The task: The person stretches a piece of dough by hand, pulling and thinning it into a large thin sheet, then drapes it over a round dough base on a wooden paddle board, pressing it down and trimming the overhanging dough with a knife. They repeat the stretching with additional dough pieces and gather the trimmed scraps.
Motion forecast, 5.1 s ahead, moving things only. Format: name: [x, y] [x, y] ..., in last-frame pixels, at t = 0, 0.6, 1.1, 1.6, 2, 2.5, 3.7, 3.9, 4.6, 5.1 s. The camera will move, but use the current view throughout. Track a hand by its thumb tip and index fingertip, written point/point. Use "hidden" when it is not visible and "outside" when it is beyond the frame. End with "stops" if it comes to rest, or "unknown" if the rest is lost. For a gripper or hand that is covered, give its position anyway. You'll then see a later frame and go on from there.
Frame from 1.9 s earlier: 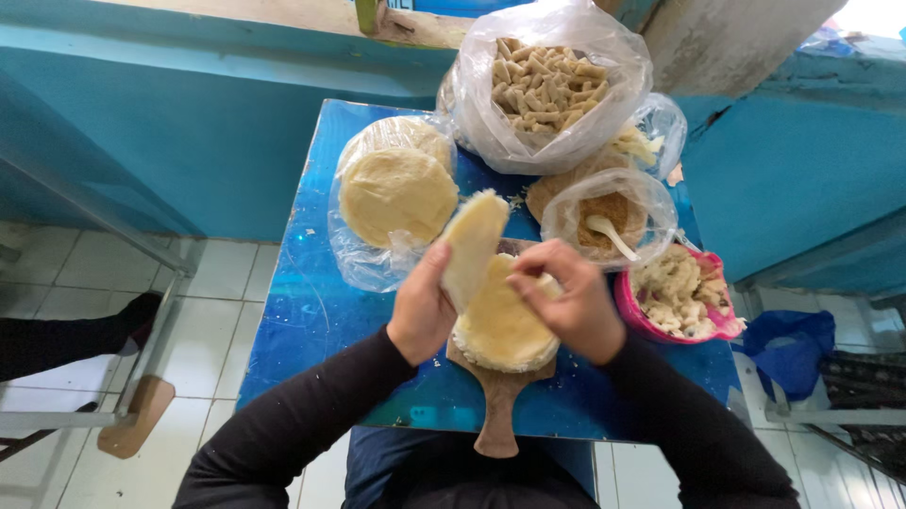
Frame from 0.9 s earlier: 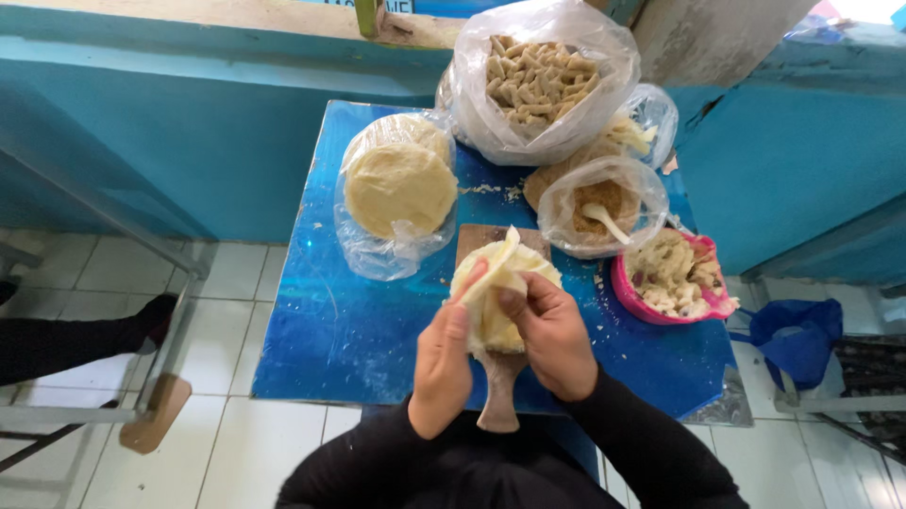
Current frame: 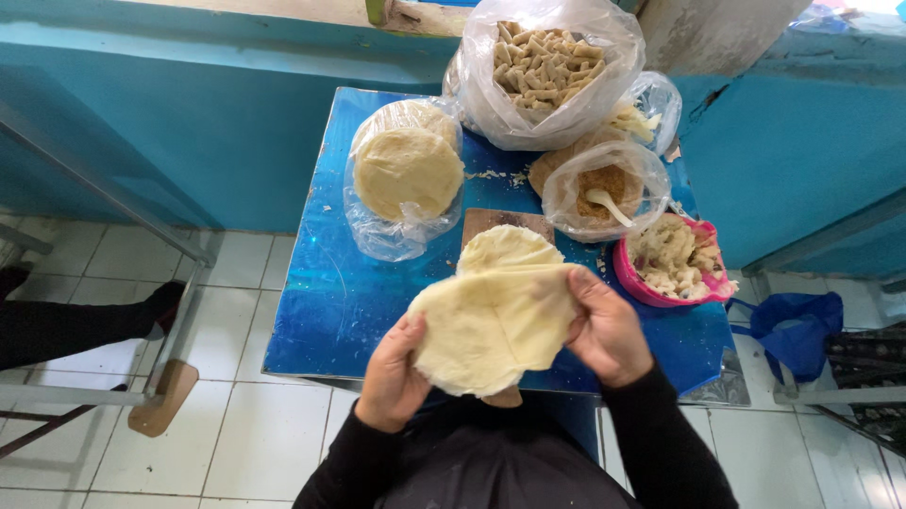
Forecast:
thin bunch of round dough wrappers: [460, 334] [388, 312] [400, 321] [395, 323] [415, 323] [427, 311] [458, 289] stops
single round dough wrapper: [531, 311] [519, 258] [504, 274] [487, 266] [507, 274] [506, 274] [513, 264] stops
left hand: [417, 317]/[445, 300] [346, 312]/[364, 291] [365, 316]/[377, 292] [362, 319]/[374, 295] [383, 318]/[398, 294] [396, 314]/[409, 284] [464, 343]/[426, 273] [469, 339]/[417, 272] stops
right hand: [581, 271]/[549, 269] [543, 230]/[532, 216] [524, 265]/[504, 241] [501, 259]/[474, 229] [527, 265]/[503, 231] [525, 291]/[526, 262] [477, 342]/[479, 328] [480, 338]/[481, 326] [492, 338]/[485, 328] [490, 338]/[487, 327]

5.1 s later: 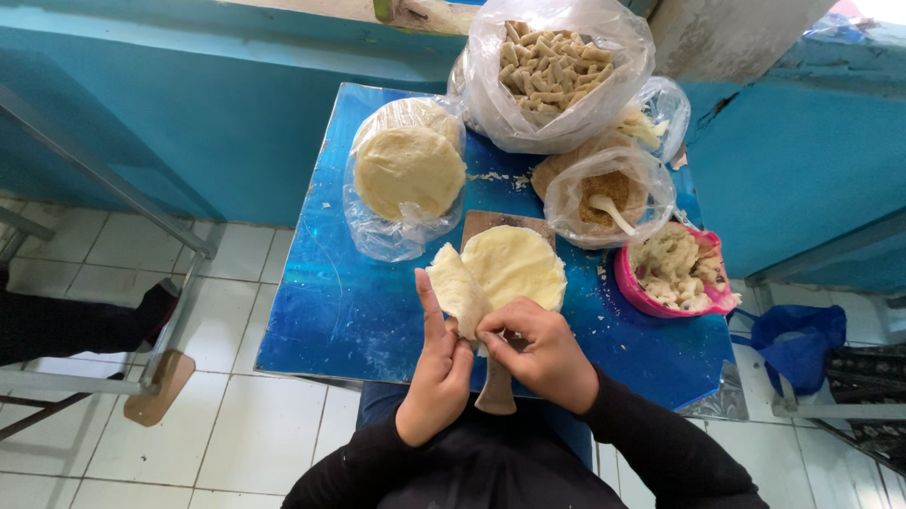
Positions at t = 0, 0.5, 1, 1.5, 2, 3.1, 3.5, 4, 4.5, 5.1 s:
thin bunch of round dough wrappers: [456, 291] [463, 292] [470, 304] [499, 288] [460, 320] [361, 316] [431, 261] [479, 216] [470, 206] [463, 206]
single round dough wrapper: hidden hidden hidden hidden [522, 310] [510, 279] [514, 281] [507, 286] stops
left hand: [464, 347]/[415, 278] [473, 354]/[425, 283] [456, 316]/[421, 267] [503, 335]/[489, 265] [425, 298]/[442, 296] [316, 301]/[336, 281] [393, 234]/[414, 217] [451, 189]/[470, 179] [429, 189]/[451, 168] [424, 190]/[448, 169]
right hand: [487, 341]/[484, 330] [496, 335]/[493, 325] [505, 307]/[499, 307] [531, 303]/[508, 271] [560, 292]/[521, 287] [528, 271]/[510, 234] [537, 286]/[533, 227] [530, 326]/[531, 313] [537, 250]/[539, 246] [522, 236]/[523, 230]

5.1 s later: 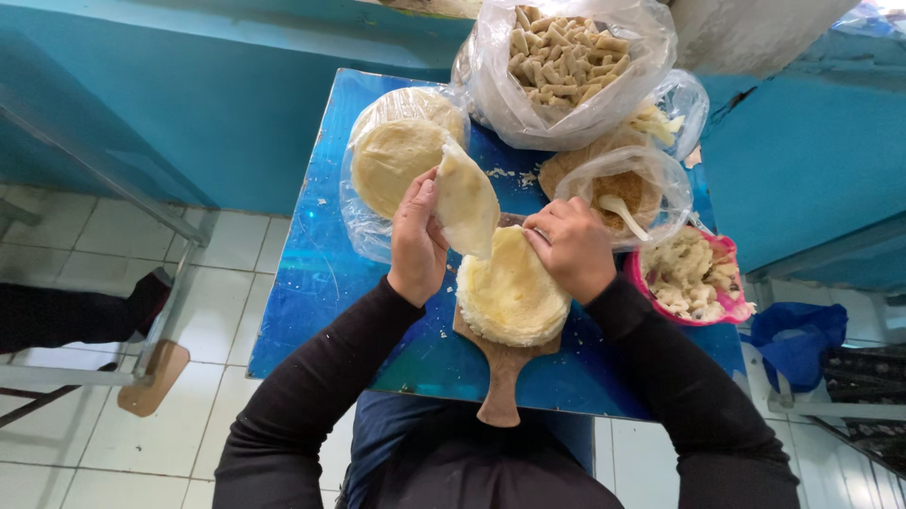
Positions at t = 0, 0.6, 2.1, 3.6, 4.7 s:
thin bunch of round dough wrappers: [466, 201] [469, 203] [502, 222] [518, 236] [512, 240]
left hand: [425, 184]/[451, 162] [428, 187]/[453, 166] [469, 218]/[495, 197] [520, 257]/[521, 234] [511, 251]/[515, 238]
right hand: [525, 232]/[527, 227] [523, 331]/[524, 320] [510, 284]/[527, 257] [540, 241]/[534, 241] [515, 262]/[523, 215]

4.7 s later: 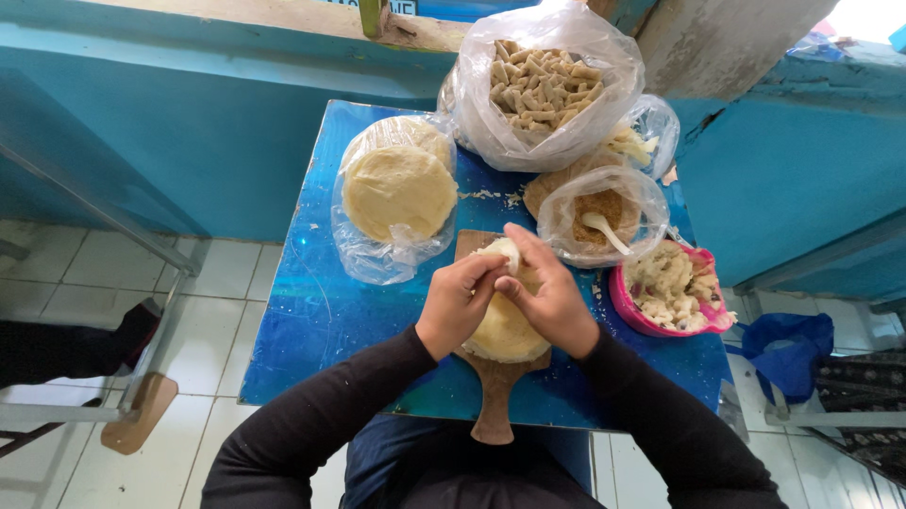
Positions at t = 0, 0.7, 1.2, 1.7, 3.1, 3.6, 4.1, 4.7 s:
thin bunch of round dough wrappers: [501, 259] [490, 258] [475, 254] [444, 230] [431, 225] [464, 237] [501, 265] [502, 267]
single round dough wrapper: hidden hidden [522, 255] [561, 229] [502, 304] [505, 312] stops
left hand: [500, 270]/[504, 257] [501, 269]/[497, 264] [438, 234]/[462, 229] [383, 205]/[409, 188] [390, 202]/[407, 185] [432, 217]/[445, 210] [483, 257]/[504, 247] [500, 267]/[490, 246]
right hand: [505, 280]/[511, 235] [518, 262]/[500, 254] [558, 233]/[524, 232] [640, 201]/[603, 197] [535, 300]/[512, 235] [538, 284]/[526, 234] [514, 272]/[518, 262] [520, 274]/[513, 266]

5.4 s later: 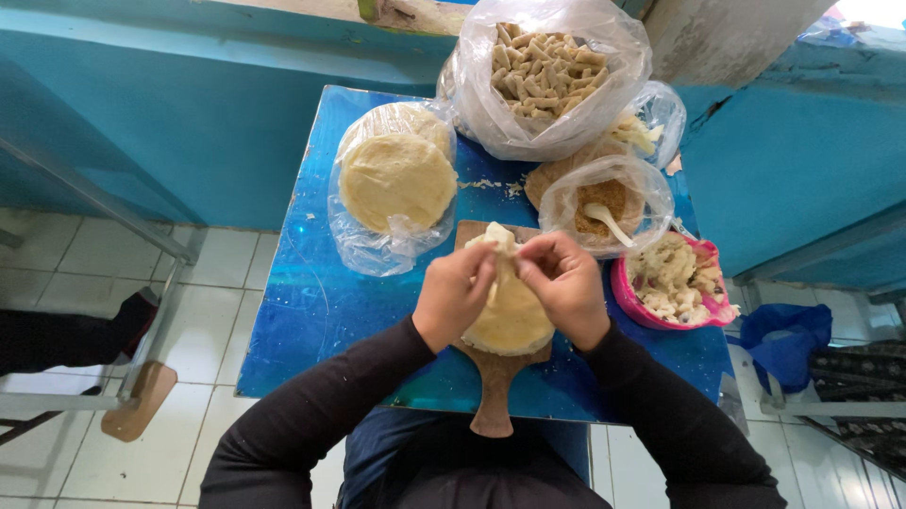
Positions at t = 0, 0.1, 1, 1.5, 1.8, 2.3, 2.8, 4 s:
thin bunch of round dough wrappers: [498, 254] [497, 250] [451, 266] [348, 284] [335, 292] [358, 294] [372, 294] [462, 268]
single round dough wrapper: hidden hidden [534, 259] [574, 256] [507, 286] [510, 288] [503, 289] [501, 293]
left hand: [492, 259]/[496, 243] [477, 244]/[483, 234] [405, 246]/[441, 231] [304, 267]/[332, 247] [285, 270]/[325, 250] [324, 272]/[339, 248] [345, 276]/[352, 248] [456, 262]/[454, 227]
right hand: [521, 263]/[524, 252] [531, 250]/[532, 239] [580, 234]/[554, 231] [569, 216]/[553, 221] [519, 241]/[512, 248] [530, 264]/[525, 240] [521, 344]/[525, 325] [521, 308]/[509, 305]

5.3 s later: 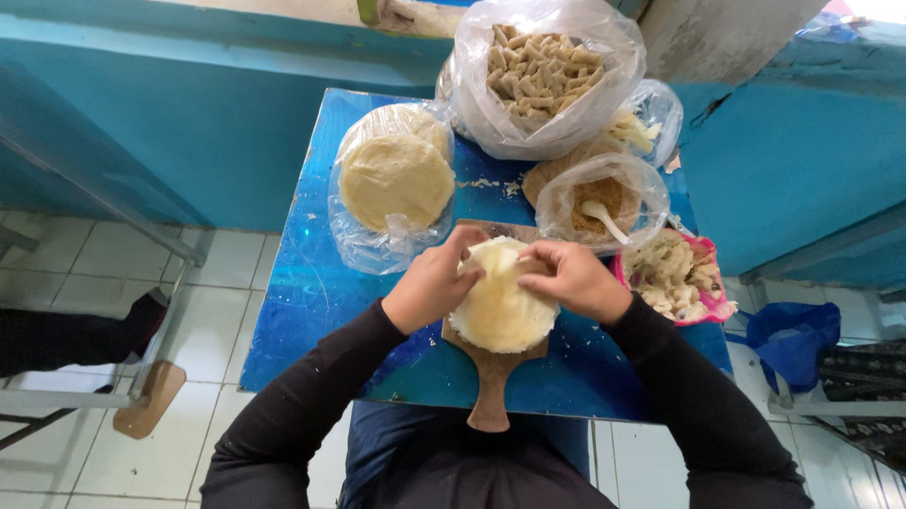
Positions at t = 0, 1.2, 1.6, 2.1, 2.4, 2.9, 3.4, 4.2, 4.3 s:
stack of round dough wrappers: [396, 181] [413, 164] [511, 233] [510, 250] [509, 250] [508, 252] [520, 254] [523, 254] [530, 253]
left hand: [480, 274]/[478, 238] [413, 151]/[389, 135] [470, 228]/[498, 225] [496, 259]/[500, 248] [500, 260]/[496, 247] [499, 260]/[498, 250] [510, 287]/[511, 275] [511, 284]/[514, 272] [519, 292]/[524, 280]
right hand: [521, 283]/[517, 269] [529, 248]/[531, 225] [496, 272]/[517, 255] [516, 266]/[517, 262] [519, 264]/[517, 263] [521, 274]/[517, 272] [524, 275]/[528, 264] [528, 275]/[538, 262] [527, 277]/[538, 267]

